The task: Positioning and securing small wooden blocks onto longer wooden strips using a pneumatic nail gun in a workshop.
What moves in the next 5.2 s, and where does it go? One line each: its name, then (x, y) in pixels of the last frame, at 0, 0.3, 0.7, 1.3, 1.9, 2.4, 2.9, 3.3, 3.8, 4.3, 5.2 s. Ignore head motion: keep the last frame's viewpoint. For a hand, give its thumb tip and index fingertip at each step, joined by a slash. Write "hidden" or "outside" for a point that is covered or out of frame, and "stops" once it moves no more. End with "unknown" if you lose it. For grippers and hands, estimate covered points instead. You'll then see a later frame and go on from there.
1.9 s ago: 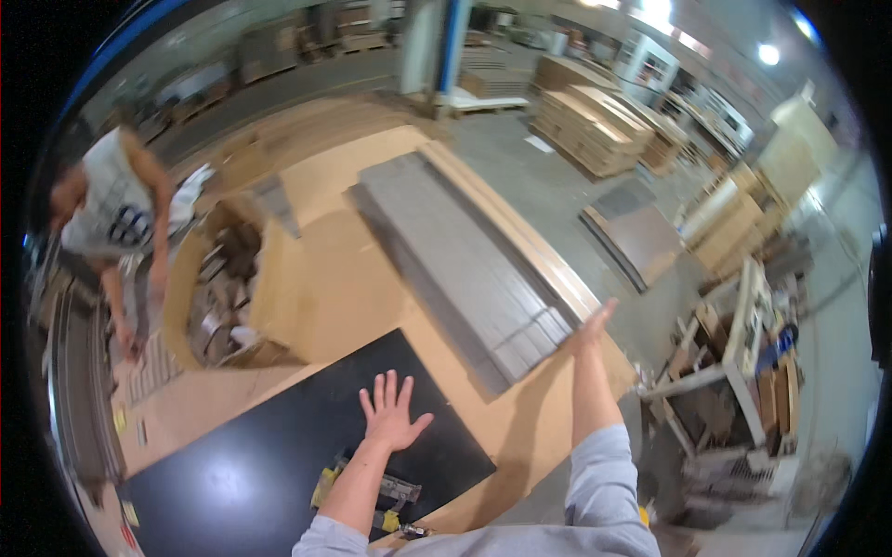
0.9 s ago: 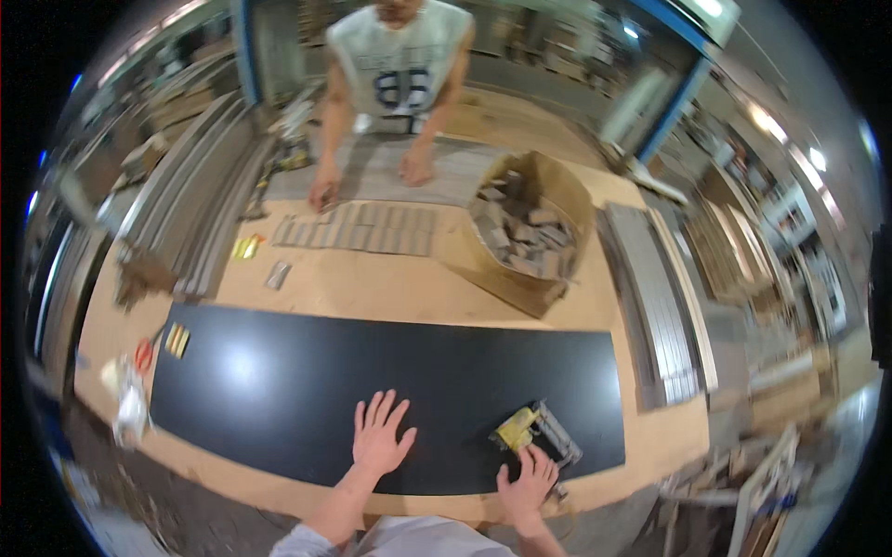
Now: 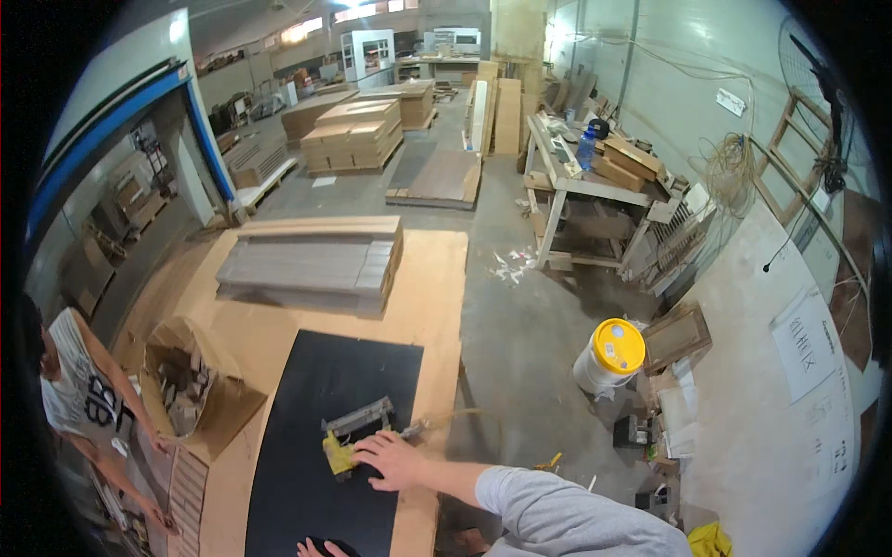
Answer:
left hand: (325, 542)/(305, 539) (328, 553)/(313, 556) (420, 484)/(403, 485) (500, 381)/(485, 382) (516, 213)/(509, 207) (551, 172)/(548, 178) (558, 174)/(553, 170) (562, 174)/(556, 177) (563, 186)/(564, 189) (562, 232)/(564, 239) (621, 397)/(610, 391)
right hand: (374, 480)/(356, 459) (422, 480)/(409, 461) (603, 405)/(599, 401) (558, 343)/(554, 341) (567, 266)/(568, 270) (615, 280)/(615, 285) (567, 268)/(566, 275) (570, 270)/(568, 277) (566, 270)/(564, 279) (519, 311)/(515, 320) (558, 369)/(556, 375)

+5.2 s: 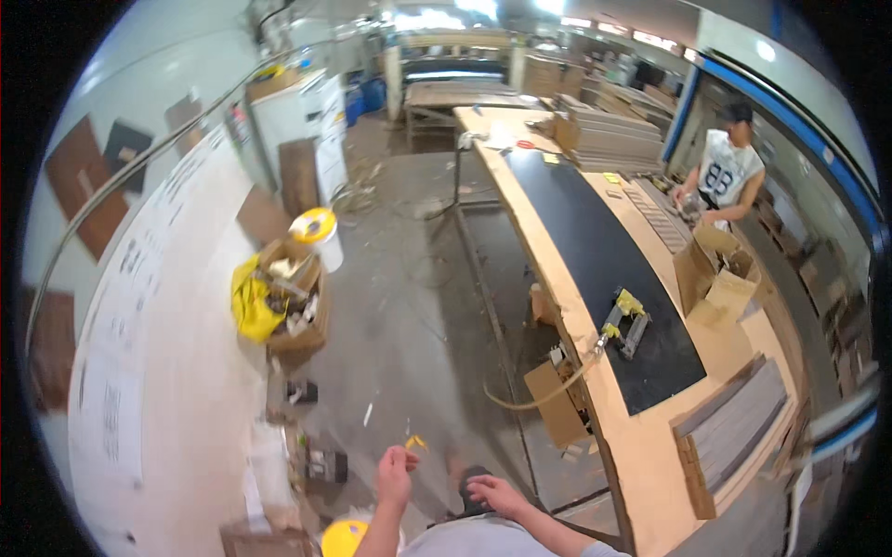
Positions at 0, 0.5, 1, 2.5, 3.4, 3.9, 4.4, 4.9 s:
left hand: (399, 447)/(411, 456) (354, 263)/(369, 264) (436, 189)/(440, 191) (584, 123)/(586, 116) (578, 122)/(578, 121) (576, 122)/(576, 121) (571, 124)/(580, 117) (563, 124)/(571, 117)
right hand: (471, 486)/(467, 485) (372, 286)/(370, 275) (440, 203)/(432, 213) (546, 233)/(547, 233) (541, 235)/(542, 234) (544, 228)/(544, 229) (542, 232)/(543, 232) (543, 236)/(544, 237)

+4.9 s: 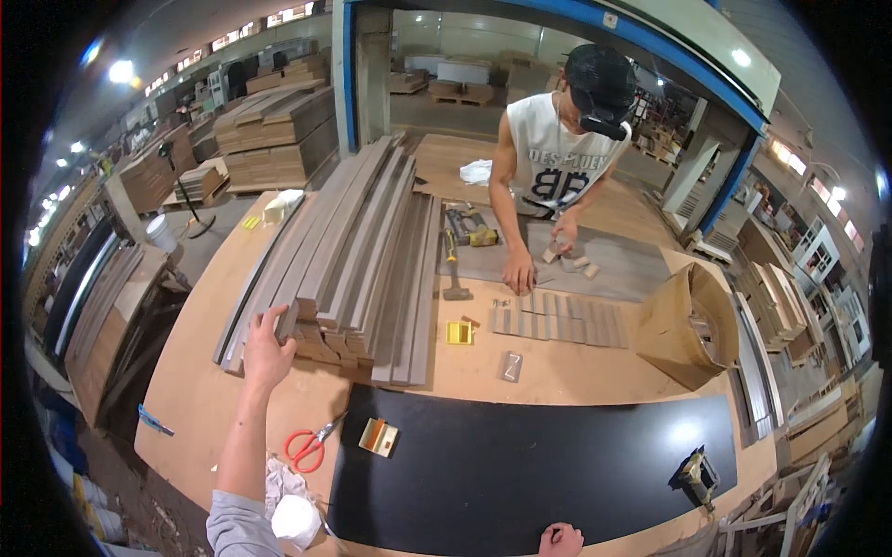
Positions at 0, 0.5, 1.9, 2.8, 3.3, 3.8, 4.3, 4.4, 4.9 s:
yellow pneumatic nail gun: (697, 476) (697, 476) (697, 476) (713, 461) stops
long grey wooden strip: hidden hidden (536, 506) (523, 494) (533, 502) (537, 461) (534, 435) stops
long grey wooden strip: hidden hidden (553, 520) (544, 497) (557, 502) (565, 480) (556, 470) (554, 467) (533, 454)
long grey wooden strip: hidden hidden (557, 525) (549, 500) (562, 504) (565, 500) (569, 487) (571, 483) (568, 469)
left hand: (287, 339)/(280, 307) (281, 318)/(263, 290) outside (505, 522)/(505, 499) (514, 514)/(520, 490) (523, 476)/(523, 453) (528, 483)/(521, 451) (528, 480)/(522, 447) (532, 493)/(530, 468)
right hand: (549, 531)/(552, 530) (546, 528)/(548, 529) (582, 492)/(568, 489) (682, 454)/(691, 448) (626, 502)/(626, 484) (631, 467)/(634, 445) (613, 473)/(625, 443) (612, 472)/(625, 441) (603, 467)/(613, 441)

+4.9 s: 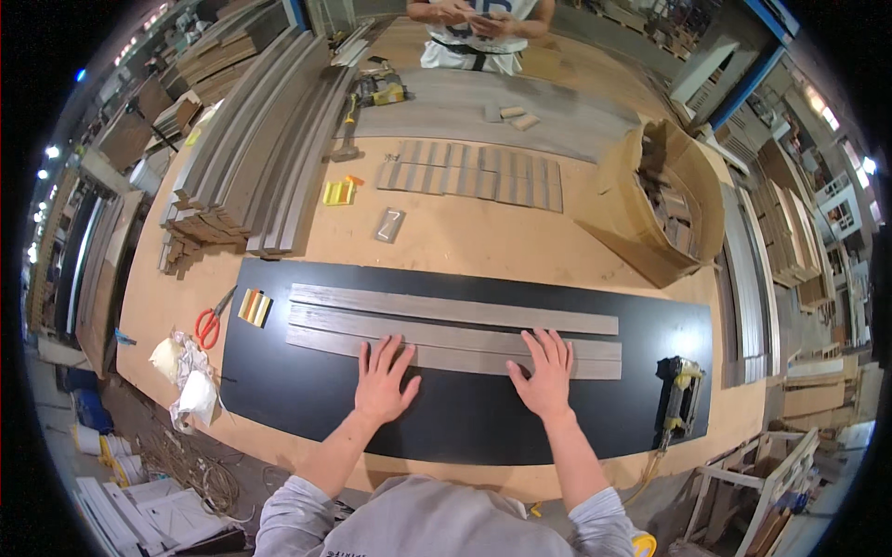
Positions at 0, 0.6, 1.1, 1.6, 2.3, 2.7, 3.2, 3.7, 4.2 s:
long grey wooden strip: (453, 359) (415, 372) (443, 362) (521, 379) (521, 379) (521, 379) hidden hidden hidden
small clear plastic box: (390, 224) (383, 224) (461, 344) (514, 514) outside outside (734, 542) (770, 515) (771, 518)
left hand: (417, 382)/(411, 350) (430, 391)/(414, 365) (420, 374)/(413, 344) (479, 440)/(485, 442) (576, 547)/(562, 548) (649, 550)/(637, 552) (722, 527)/(721, 523) (768, 493)/(762, 493) (781, 466)/(774, 466)
right hand: (510, 365)/(526, 332) (378, 236)/(409, 200) (450, 360)/(475, 324) (486, 503)/(522, 481) outside outside (713, 541)/(730, 537) (756, 513)/(763, 514) (762, 517)/(761, 526)

